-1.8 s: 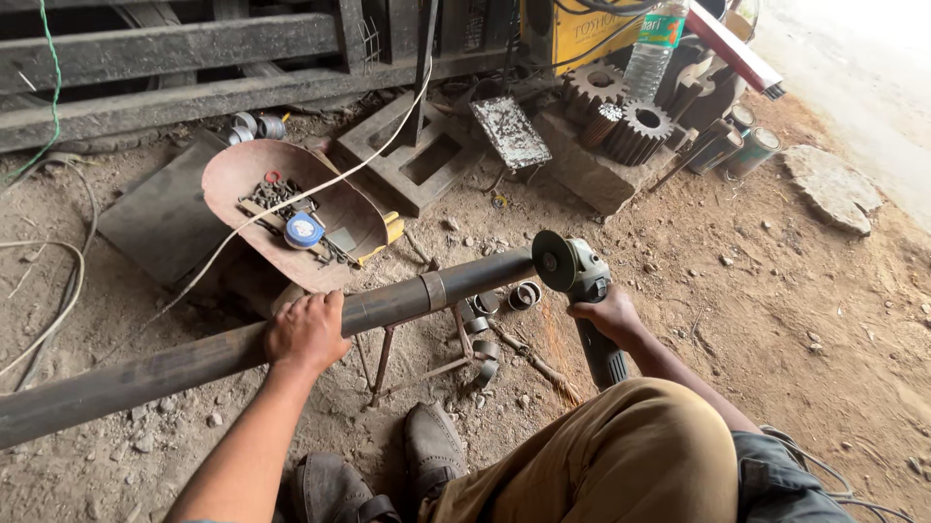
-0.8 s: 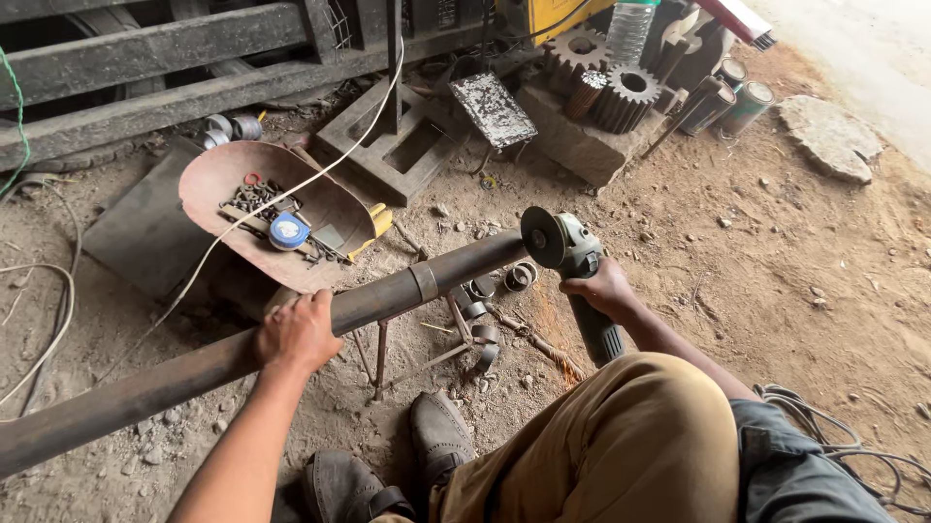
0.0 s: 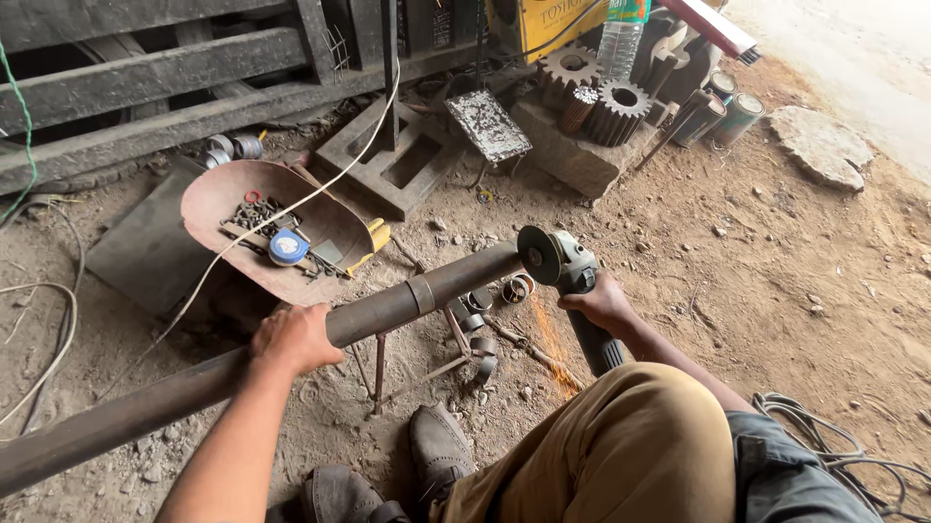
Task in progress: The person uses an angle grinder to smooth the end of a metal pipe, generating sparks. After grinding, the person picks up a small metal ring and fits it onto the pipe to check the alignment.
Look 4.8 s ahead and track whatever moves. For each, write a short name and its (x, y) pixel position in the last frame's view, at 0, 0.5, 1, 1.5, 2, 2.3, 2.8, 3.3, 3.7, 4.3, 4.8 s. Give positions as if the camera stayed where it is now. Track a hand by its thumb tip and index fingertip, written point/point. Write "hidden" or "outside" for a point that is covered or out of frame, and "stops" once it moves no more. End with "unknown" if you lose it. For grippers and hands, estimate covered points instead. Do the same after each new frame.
left hand: (335, 355)/(322, 322) (334, 356)/(320, 324) (332, 357)/(320, 325) (332, 361)/(320, 328) (337, 361)/(320, 328) (339, 354)/(318, 314) (331, 357)/(319, 322) (334, 356)/(318, 312) (327, 342)/(318, 302) stops

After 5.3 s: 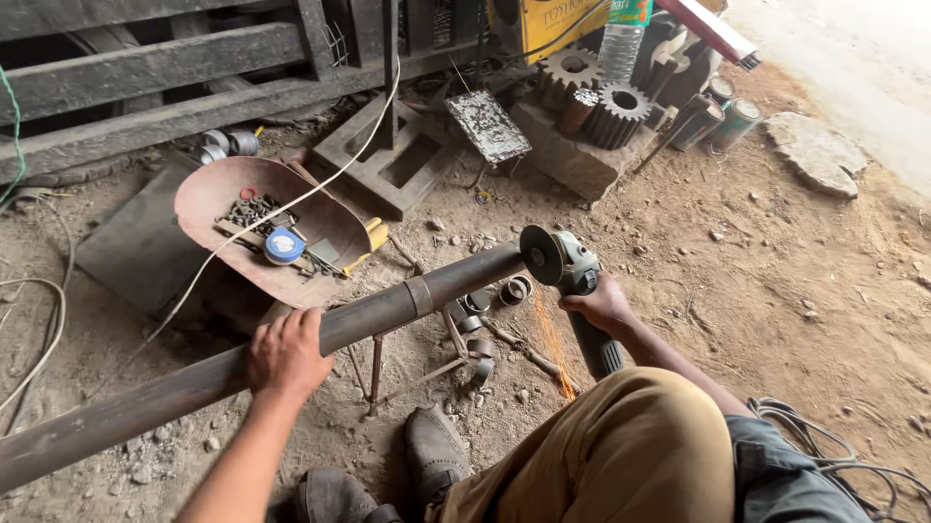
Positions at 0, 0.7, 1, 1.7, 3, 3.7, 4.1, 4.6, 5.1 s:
left hand: (330, 352)/(318, 304) (330, 367)/(317, 328) (334, 357)/(320, 306) (337, 372)/(320, 326) (320, 368)/(310, 333) (329, 366)/(319, 314) (332, 356)/(320, 306) (328, 351)/(320, 317) (329, 361)/(317, 316)

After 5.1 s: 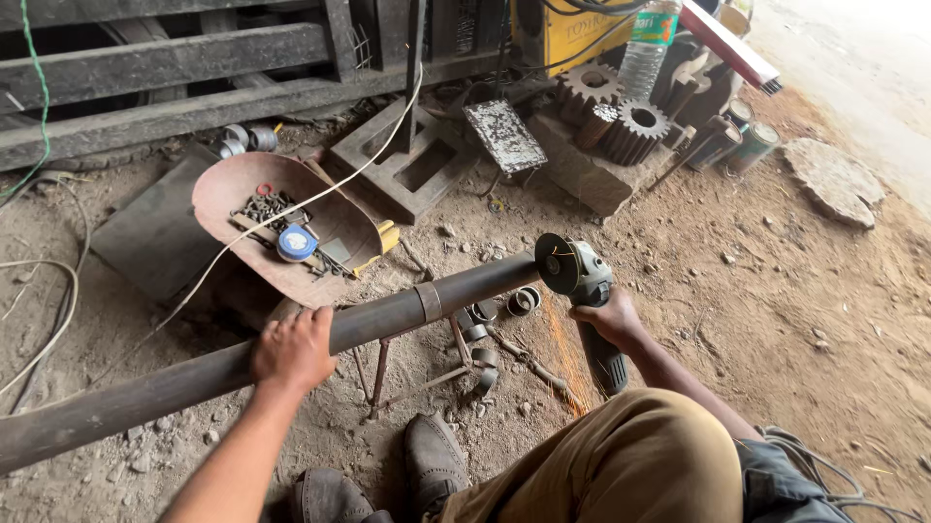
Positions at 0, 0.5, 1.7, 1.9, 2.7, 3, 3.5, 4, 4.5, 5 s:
left hand: (331, 360)/(321, 315) (330, 359)/(318, 326) (335, 372)/(323, 328) (323, 371)/(316, 335) (336, 369)/(323, 330) (330, 355)/(321, 317) (327, 357)/(324, 316) (339, 367)/(321, 318) stops

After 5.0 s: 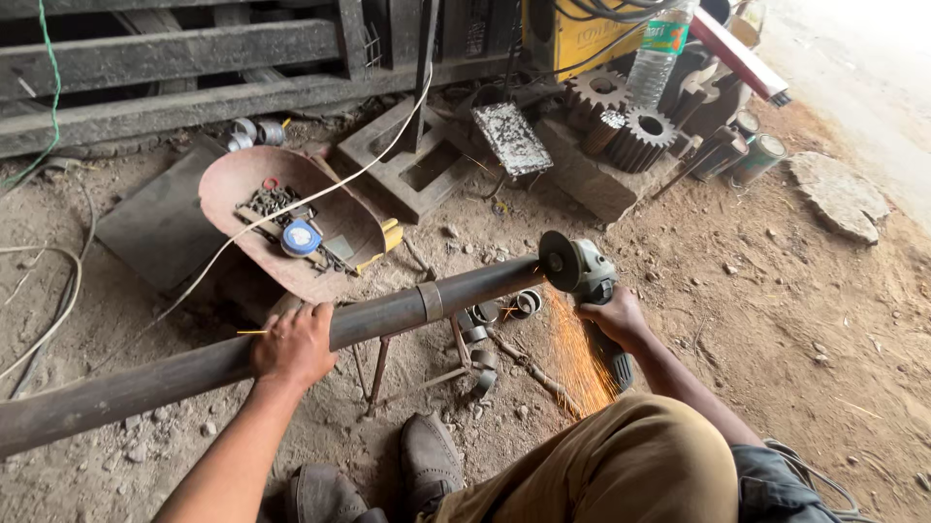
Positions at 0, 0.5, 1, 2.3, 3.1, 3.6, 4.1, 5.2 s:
angle grinder: (595, 296) (596, 290) (593, 291) (596, 296) (597, 294) (597, 299) (598, 305) (611, 312)
long metal pipe: (274, 352) (274, 347) (275, 350) (278, 349) (274, 344) (273, 343) (276, 346) (289, 337)
right hand: (579, 311)/(590, 300) (580, 307)/(598, 295) (578, 306)/(594, 296) (580, 311)/(592, 303) (580, 310)/(599, 297) (582, 317)/(594, 304) (581, 324)/(592, 315) (632, 299)/(601, 311)

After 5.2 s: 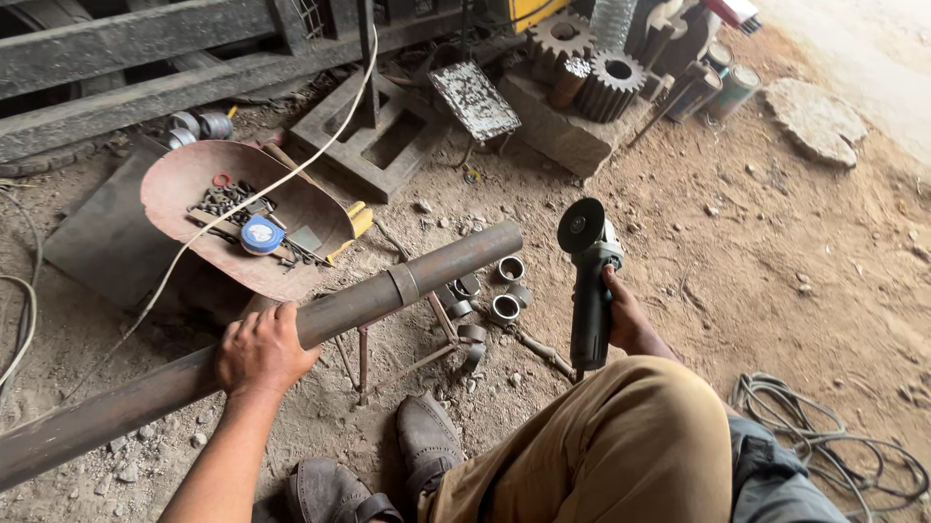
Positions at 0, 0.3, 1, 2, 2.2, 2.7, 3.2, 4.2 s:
angle grinder: (591, 282) (594, 286) (598, 296) (605, 317) (605, 322) (619, 329) (614, 347) (614, 347)
long metal pipe: (262, 349) (266, 348) (274, 340) (294, 329) (295, 330) (277, 342) (248, 362) (256, 357)
left hand: (314, 349)/(286, 311) (316, 350)/(286, 312) (313, 346)/(287, 313) (312, 346)/(284, 305) (312, 348)/(284, 302) (317, 349)/(286, 305) (315, 363)/(290, 305) (395, 494)/(380, 434)
right hand: (611, 266)/(582, 281) (596, 276)/(582, 293) (598, 299)/(586, 310) (604, 333)/(609, 351) (603, 336)/(605, 351) (613, 338)/(615, 350) (674, 322)/(666, 322) outside/(428, 481)

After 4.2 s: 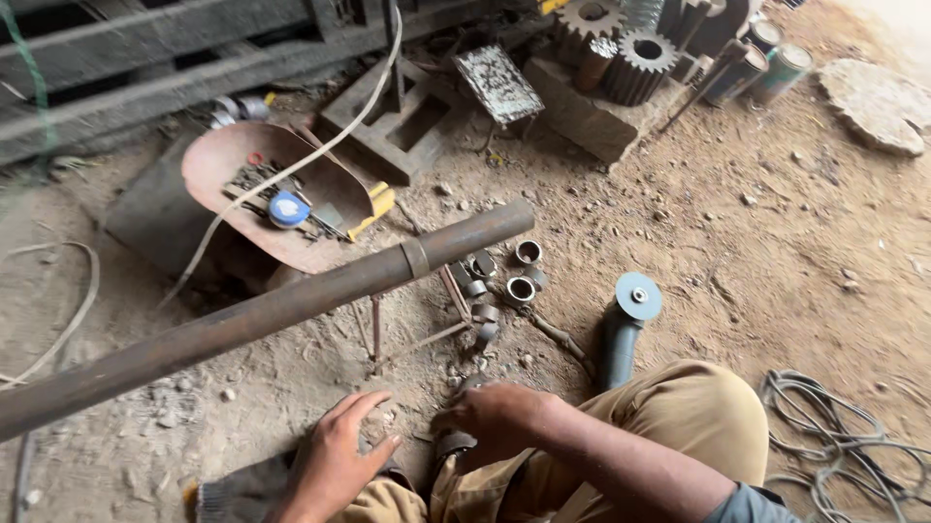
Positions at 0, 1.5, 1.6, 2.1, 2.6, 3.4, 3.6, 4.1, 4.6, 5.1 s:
small metal ring: (484, 336) (484, 336) (484, 336) (484, 336) (484, 336) (493, 351) (493, 350) (495, 347) (424, 361) (402, 382)
left hand: (398, 436)/(389, 384) (424, 413)/(394, 377) (439, 425)/(398, 367) (450, 442)/(415, 377) (425, 436)/(418, 394) (418, 440)/(414, 398) (417, 442)/(413, 399) (418, 439)/(414, 398) (425, 421)/(372, 347) (414, 420)/(382, 356)
right hand: (459, 476)/(431, 431) (449, 464)/(422, 406) (440, 467)/(419, 410) (439, 447)/(412, 410) (482, 369)/(493, 354) (494, 344)/(501, 345) (496, 354)/(499, 327) (497, 352)/(488, 332) (441, 377)/(422, 328) (419, 404)/(402, 347)

